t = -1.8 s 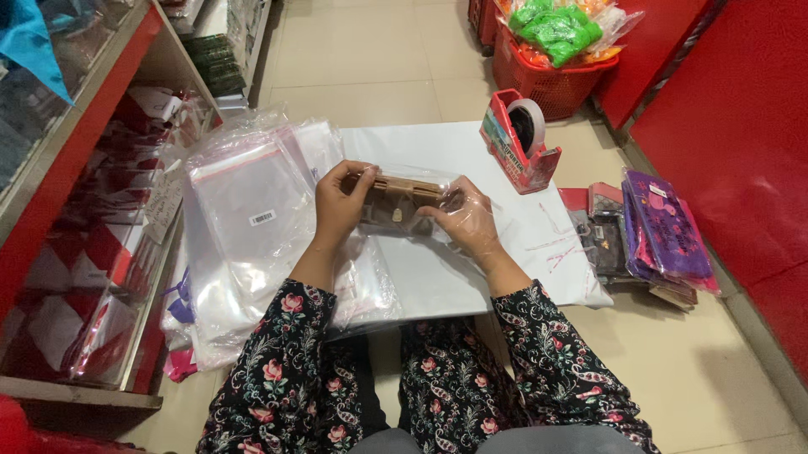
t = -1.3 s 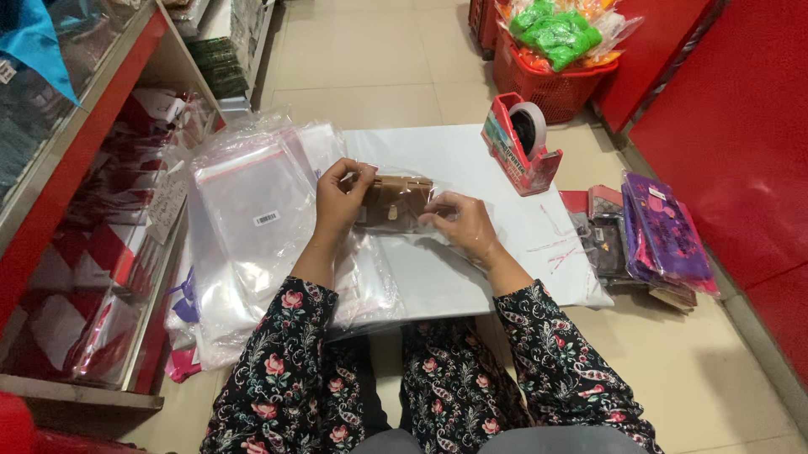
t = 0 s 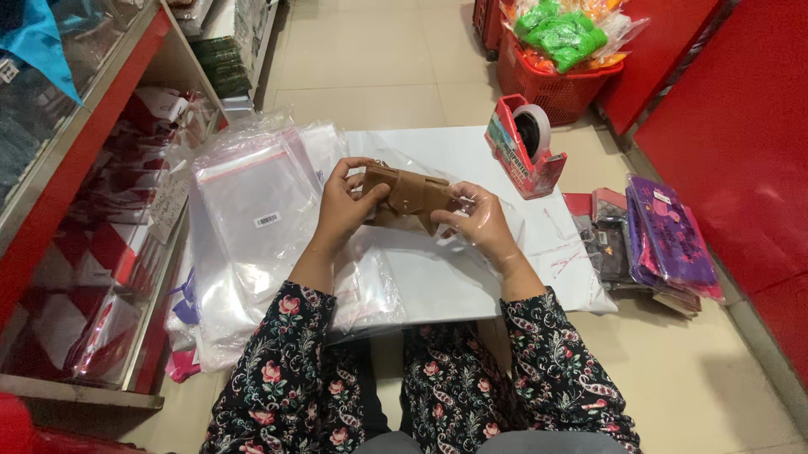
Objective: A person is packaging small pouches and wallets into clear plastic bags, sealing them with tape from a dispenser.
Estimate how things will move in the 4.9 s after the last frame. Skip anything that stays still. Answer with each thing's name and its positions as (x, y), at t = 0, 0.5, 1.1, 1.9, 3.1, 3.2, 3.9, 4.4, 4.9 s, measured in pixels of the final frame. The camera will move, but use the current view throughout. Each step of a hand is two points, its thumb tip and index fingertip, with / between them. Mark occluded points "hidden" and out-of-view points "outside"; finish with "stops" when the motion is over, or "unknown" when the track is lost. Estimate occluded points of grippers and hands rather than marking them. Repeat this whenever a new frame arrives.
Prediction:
brown wallet: (407, 198) (403, 197) (409, 168) (414, 147) (382, 193) (382, 199) (376, 217) (371, 218) (383, 202)
clear plastic bag: (433, 206) (432, 207) (431, 194) (430, 182) (410, 201) (410, 206) (408, 221) (404, 219) (408, 203)
left hand: (388, 187)/(370, 162) (388, 188)/(365, 153) (389, 198)/(404, 203) (430, 212)/(415, 229) (331, 158)/(349, 156) (335, 158)/(355, 155) (351, 167)/(349, 178) (334, 156)/(338, 165) (363, 184)/(352, 162)
right hand: (428, 219)/(439, 197) (428, 213)/(446, 179) (437, 200)/(444, 185) (436, 180)/(438, 175) (413, 194)/(421, 173) (417, 199)/(423, 182) (407, 212)/(410, 188) (389, 224)/(399, 190) (416, 202)/(435, 186)

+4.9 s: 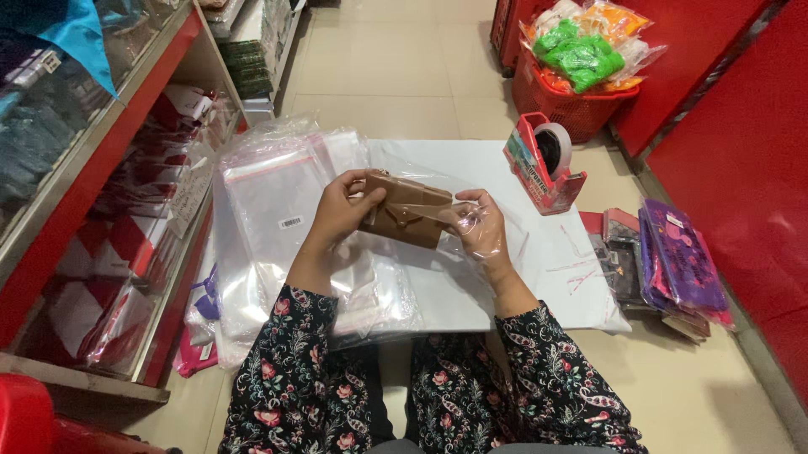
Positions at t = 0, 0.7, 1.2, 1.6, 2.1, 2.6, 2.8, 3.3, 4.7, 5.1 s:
brown wallet: (404, 211) (396, 206) (405, 180) (402, 178) (402, 174) (331, 164) (330, 165) (341, 168) (367, 191) (358, 187)
clear plastic bag: (429, 213) (425, 220) (430, 205) (424, 202) (425, 196) (383, 167) (382, 168) (393, 166) (410, 183) (397, 167)
left hand: (387, 192)/(376, 171) (380, 188)/(366, 162) (398, 176)/(380, 176) (398, 193)/(391, 184) (410, 201)/(392, 183) (344, 164)/(336, 164) (347, 172)/(332, 167) (356, 178)/(347, 161) (302, 166)/(309, 174) (289, 169)/(297, 173)
right hand: (437, 213)/(455, 198) (418, 241)/(431, 203) (426, 225)/(452, 192) (419, 228)/(456, 203) (416, 221)/(448, 202) (532, 185)/(512, 174) (483, 202)/(512, 178) (427, 181)/(425, 178) (512, 172)/(507, 164) (474, 192)/(480, 161)

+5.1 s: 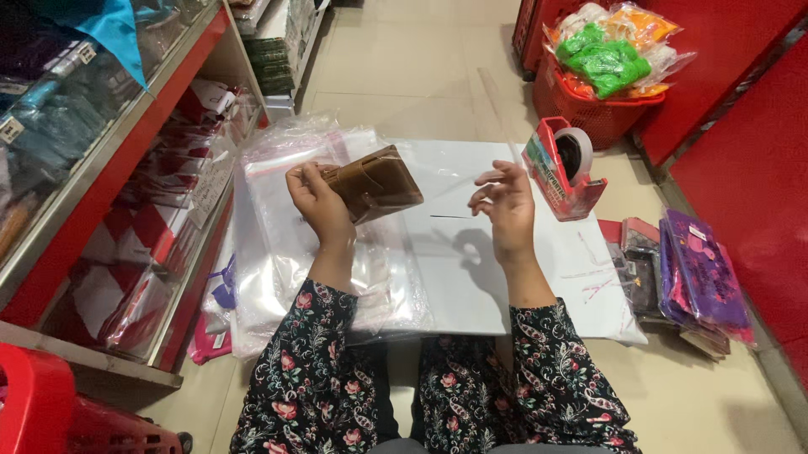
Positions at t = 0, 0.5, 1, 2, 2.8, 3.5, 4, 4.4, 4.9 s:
brown wallet: (375, 185) (376, 187) (382, 191) (398, 211) (410, 209) (438, 231) (438, 239) stops
clear plastic bag: (414, 166) (417, 164) (422, 187) (414, 211) (423, 209) (453, 230) (454, 238) stops
left hand: (308, 164)/(316, 169) (309, 163)/(316, 169) (323, 167)/(325, 161) (351, 167)/(369, 173) (383, 172)/(374, 188) (421, 210)/(416, 212) (407, 218)/(399, 223) stops
right hand: (490, 194)/(498, 163) (513, 179)/(503, 179) (515, 203)/(541, 175) (413, 184)/(419, 187) (424, 184)/(435, 173) (471, 218)/(475, 221) (473, 226)/(474, 230) stops

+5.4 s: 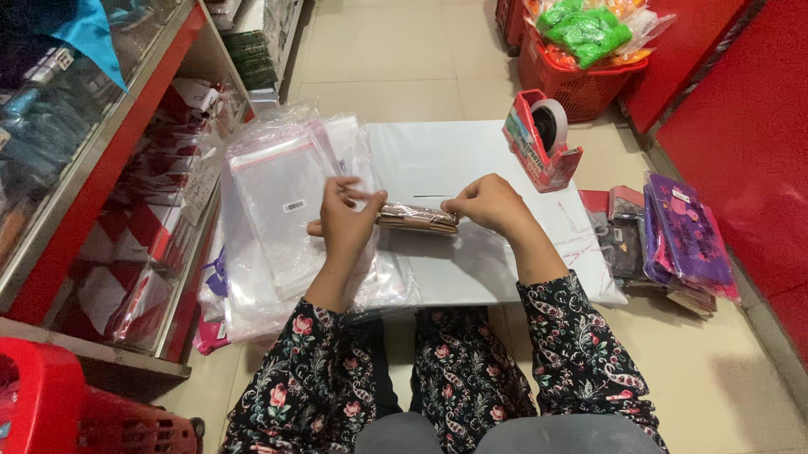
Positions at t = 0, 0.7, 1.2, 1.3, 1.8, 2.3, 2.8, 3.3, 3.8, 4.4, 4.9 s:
brown wallet: (417, 219) (424, 220) (427, 221) (429, 221) (429, 222) (426, 224) (430, 229) (430, 230) (428, 232) stops
clear plastic bag: (436, 218) (443, 219) (457, 219) (460, 220) (454, 223) (443, 224) (457, 231) (467, 236) stops
left hand: (383, 198)/(359, 183) (402, 218)/(411, 210) (404, 222)/(411, 210) (407, 225)/(412, 211) (410, 224)/(414, 211) (403, 221)/(412, 210) (404, 237)/(405, 217) (410, 236)/(408, 219) (413, 245)/(409, 218) (413, 243)/(409, 220) (414, 250)/(408, 225)
right hand: (444, 210)/(454, 215) (446, 205)/(454, 207) (511, 221)/(521, 222) (513, 224)/(526, 225) (464, 200)/(464, 202) (436, 202)/(451, 219) (450, 211)/(461, 215) (567, 133)/(570, 149) (569, 136)/(576, 144) (576, 157)/(577, 164) (482, 173)/(486, 167)

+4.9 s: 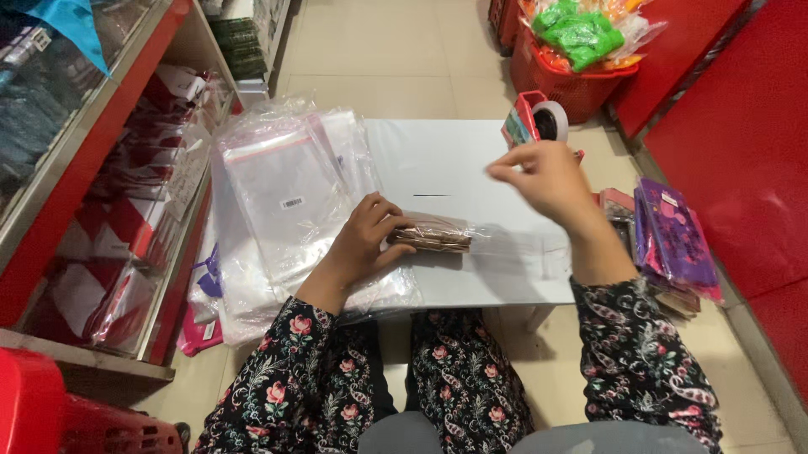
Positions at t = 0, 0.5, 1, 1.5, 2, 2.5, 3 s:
brown wallet: (431, 235) (431, 239) (431, 240) (434, 240) (428, 232) (431, 209) (430, 192)
clear plastic bag: (466, 238) (441, 239) (441, 240) (443, 240) (439, 232) (443, 208) (440, 195)
left hand: (416, 248)/(410, 223) (418, 252)/(410, 228) (420, 252)/(411, 218) (422, 252)/(416, 228) (415, 239)/(407, 220) (405, 223)/(370, 163) (417, 199)/(400, 185)
right hand: (488, 172)/(491, 166) (420, 213)/(411, 175) (419, 225)/(410, 196) (437, 227)/(435, 211) (458, 256)/(453, 223) (459, 220)/(459, 201) (467, 198)/(454, 159)

